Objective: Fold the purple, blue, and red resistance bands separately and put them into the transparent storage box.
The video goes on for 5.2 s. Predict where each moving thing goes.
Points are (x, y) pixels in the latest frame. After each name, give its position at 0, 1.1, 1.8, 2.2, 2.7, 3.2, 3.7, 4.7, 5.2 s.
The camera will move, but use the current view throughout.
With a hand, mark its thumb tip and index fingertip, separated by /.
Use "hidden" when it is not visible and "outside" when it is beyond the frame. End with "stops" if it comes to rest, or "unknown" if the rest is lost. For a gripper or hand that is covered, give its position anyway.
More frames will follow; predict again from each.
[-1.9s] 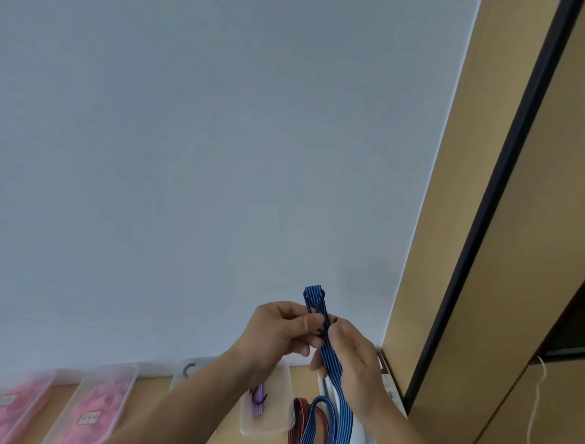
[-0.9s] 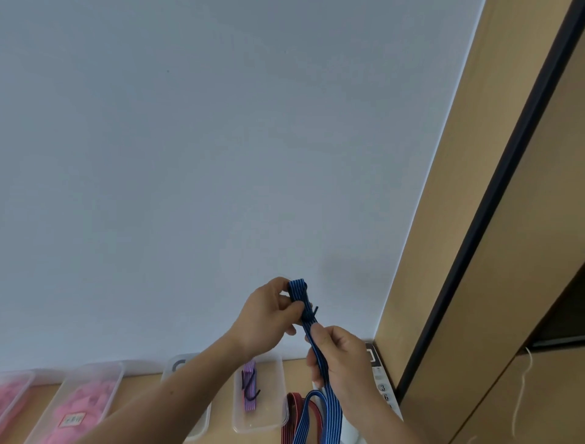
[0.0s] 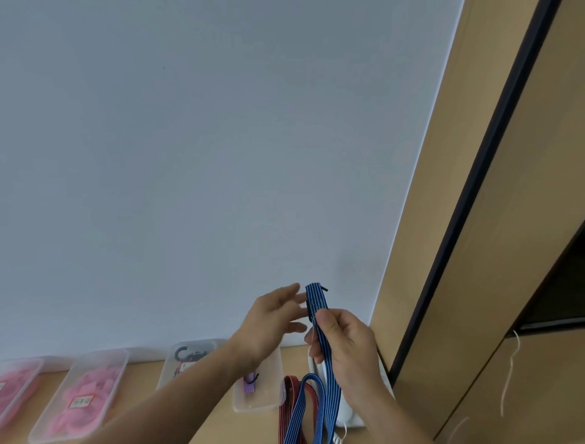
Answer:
blue striped band with hooks: (321, 331) (319, 353) (318, 335) (310, 333) (308, 366) (321, 389) (310, 377) (308, 378) (303, 354)
left hand: (303, 307)/(315, 292) (301, 318)/(310, 311) (310, 307)/(314, 308) (300, 302)/(303, 289) (291, 331)/(300, 320) (301, 366)/(310, 347) (312, 352)/(311, 358) (280, 354)/(303, 333) (283, 353)/(298, 322)
right hand: (319, 313)/(312, 321) (326, 314)/(300, 338) (320, 324)/(309, 337) (310, 336)/(306, 350) (308, 346)/(299, 374) (318, 346)/(304, 384) (315, 363)/(304, 387) (315, 349)/(288, 372) (301, 365)/(292, 367)

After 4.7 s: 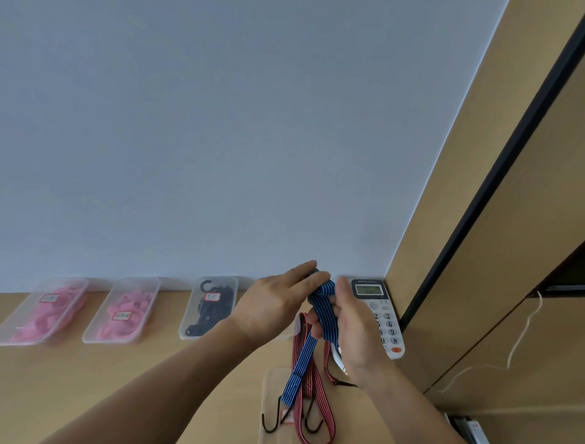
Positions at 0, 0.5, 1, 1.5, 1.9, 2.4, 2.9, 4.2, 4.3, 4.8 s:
blue striped band with hooks: (324, 307) (321, 285) (324, 280) (334, 304) (327, 282) (331, 297) (330, 306) (330, 285) (327, 282) (323, 270)
left hand: (298, 286)/(322, 269) (302, 284)/(318, 256) (326, 273)/(331, 254) (309, 290)/(330, 266) (323, 271)/(330, 274) (324, 286)/(323, 259) (310, 288)/(330, 268) (310, 284)/(316, 248) (311, 271)/(321, 267) (328, 271)/(321, 244)
right hand: (334, 280)/(306, 300) (319, 293)/(310, 296) (326, 294)/(319, 314) (338, 280)/(321, 308) (328, 291)/(322, 309) (340, 280)/(315, 311) (333, 284)/(312, 304) (335, 282)/(321, 303) (330, 285)/(320, 301) (333, 289)/(317, 311)

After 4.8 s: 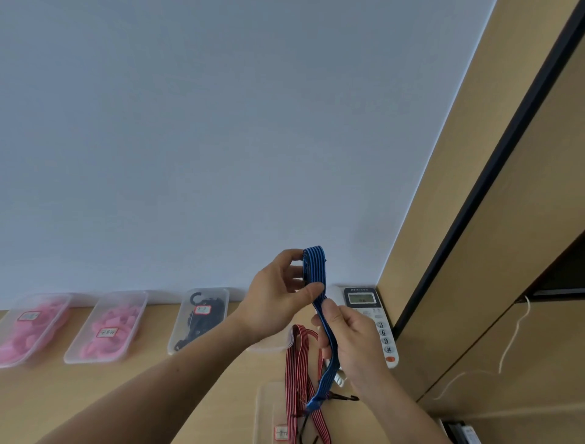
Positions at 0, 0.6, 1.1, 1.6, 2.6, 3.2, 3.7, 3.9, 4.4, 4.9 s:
blue striped band with hooks: (316, 282) (324, 315) (316, 289) (326, 296) (315, 285) (322, 292) (320, 298) (314, 290) (271, 293) (234, 293)
left hand: (321, 283)/(314, 256) (314, 303)/(325, 282) (314, 284)/(321, 289) (320, 295)/(322, 265) (323, 286)/(314, 267) (321, 306)/(319, 267) (292, 305)/(323, 282) (294, 288)/(299, 265) (263, 284)/(267, 295) (219, 270)/(235, 286)
right hand: (326, 302)/(311, 325) (331, 294)/(307, 322) (316, 308)/(309, 324) (338, 296)/(308, 320) (321, 312)/(310, 328) (323, 313)/(312, 327) (321, 299)/(303, 312) (298, 311)/(302, 294) (260, 323)/(279, 265) (219, 322)/(242, 265)

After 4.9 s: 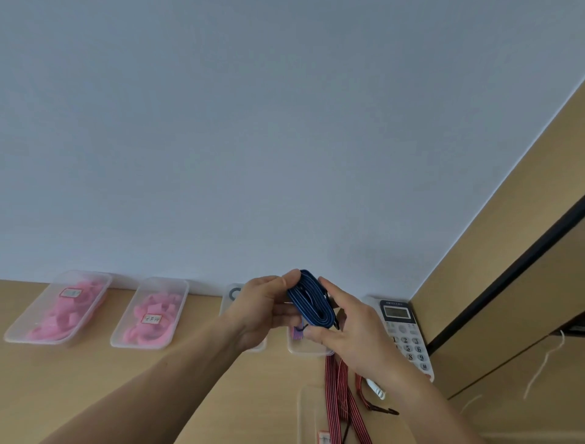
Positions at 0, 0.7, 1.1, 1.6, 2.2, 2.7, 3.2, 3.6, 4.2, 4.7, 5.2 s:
blue striped band with hooks: (311, 298) (322, 295) (320, 305) (309, 310) (307, 312) (309, 325) stops
red striped band with hooks: (340, 398) (340, 398) (340, 398) (340, 398) (340, 398) (340, 398) (340, 398) (343, 402) (373, 382) (424, 328) (437, 322)
left hand: (300, 274)/(307, 291) (314, 273)/(319, 287) (303, 320)/(301, 301) (297, 320)/(298, 311) (297, 322)/(299, 305) (301, 316)/(303, 302) (335, 374)/(337, 358) (344, 388)/(342, 371) (395, 339)/(390, 320) (431, 276)/(430, 286) (446, 261)/(443, 280)
right hand: (302, 328)/(320, 272) (329, 300)/(327, 279) (321, 308)/(324, 308) (306, 315)/(310, 307) (308, 314)/(308, 307) (334, 320)/(330, 322) (362, 398)/(367, 400) (369, 405)/(368, 392) (396, 335)/(395, 348) (432, 304)/(431, 295) (452, 292)/(438, 315)

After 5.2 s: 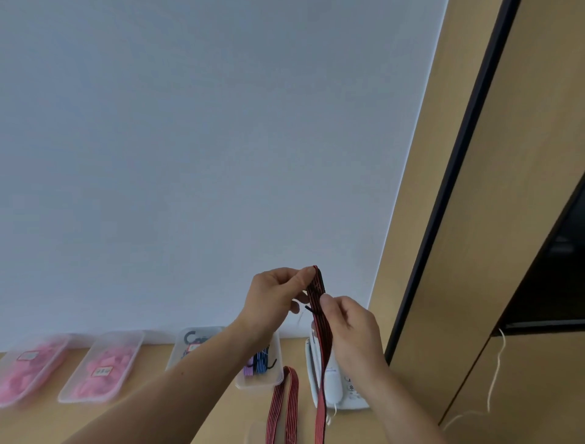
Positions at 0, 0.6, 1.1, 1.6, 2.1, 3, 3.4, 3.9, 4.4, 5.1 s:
red striped band with hooks: (321, 325) (314, 313) (322, 333) (323, 324) (315, 313) (313, 327) (311, 314) (309, 310) (313, 325) (312, 307)
left hand: (311, 269)/(316, 287) (305, 281)/(314, 289) (308, 307)/(316, 297) (300, 304)/(312, 276) (304, 294)/(311, 293) (304, 305)/(310, 301) (290, 307)/(300, 278) (306, 299)/(310, 297) (303, 306)/(308, 291) (306, 289)/(315, 296)
right hand: (323, 295)/(317, 317) (312, 302)/(310, 317) (321, 296)/(304, 333) (327, 301)/(312, 325) (320, 312)/(317, 340) (315, 300)/(307, 332) (313, 305)/(307, 326) (309, 310)/(310, 338) (316, 305)/(307, 334) (316, 305)/(308, 323)

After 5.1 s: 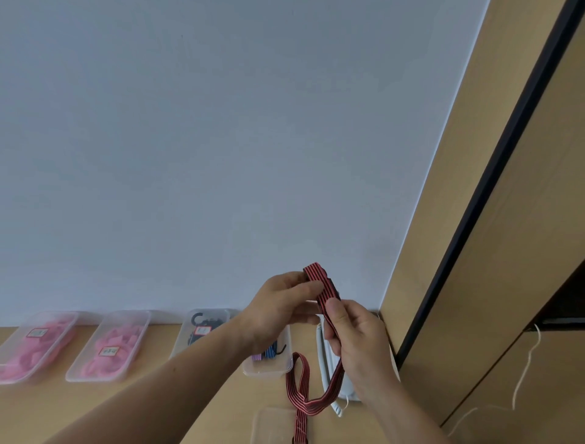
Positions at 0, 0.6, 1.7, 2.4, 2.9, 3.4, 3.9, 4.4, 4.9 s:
red striped band with hooks: (325, 298) (325, 298) (324, 296) (332, 316) (329, 303) (323, 289) (330, 306) (334, 315) (335, 287)
left hand: (319, 281)/(330, 288) (321, 282)/(323, 268) (322, 289)/(323, 284) (326, 299)/(326, 276) (304, 295)/(318, 264) (326, 287)/(318, 270) (325, 292)/(324, 265) (305, 308)/(331, 278) (333, 284)/(334, 275)
right hand: (331, 300)/(321, 320) (330, 309)/(319, 329) (328, 307)/(320, 330) (342, 294)/(318, 330) (334, 298)/(319, 319) (328, 304)/(318, 326) (338, 295)/(316, 320) (337, 304)/(316, 325) (338, 304)/(327, 323)

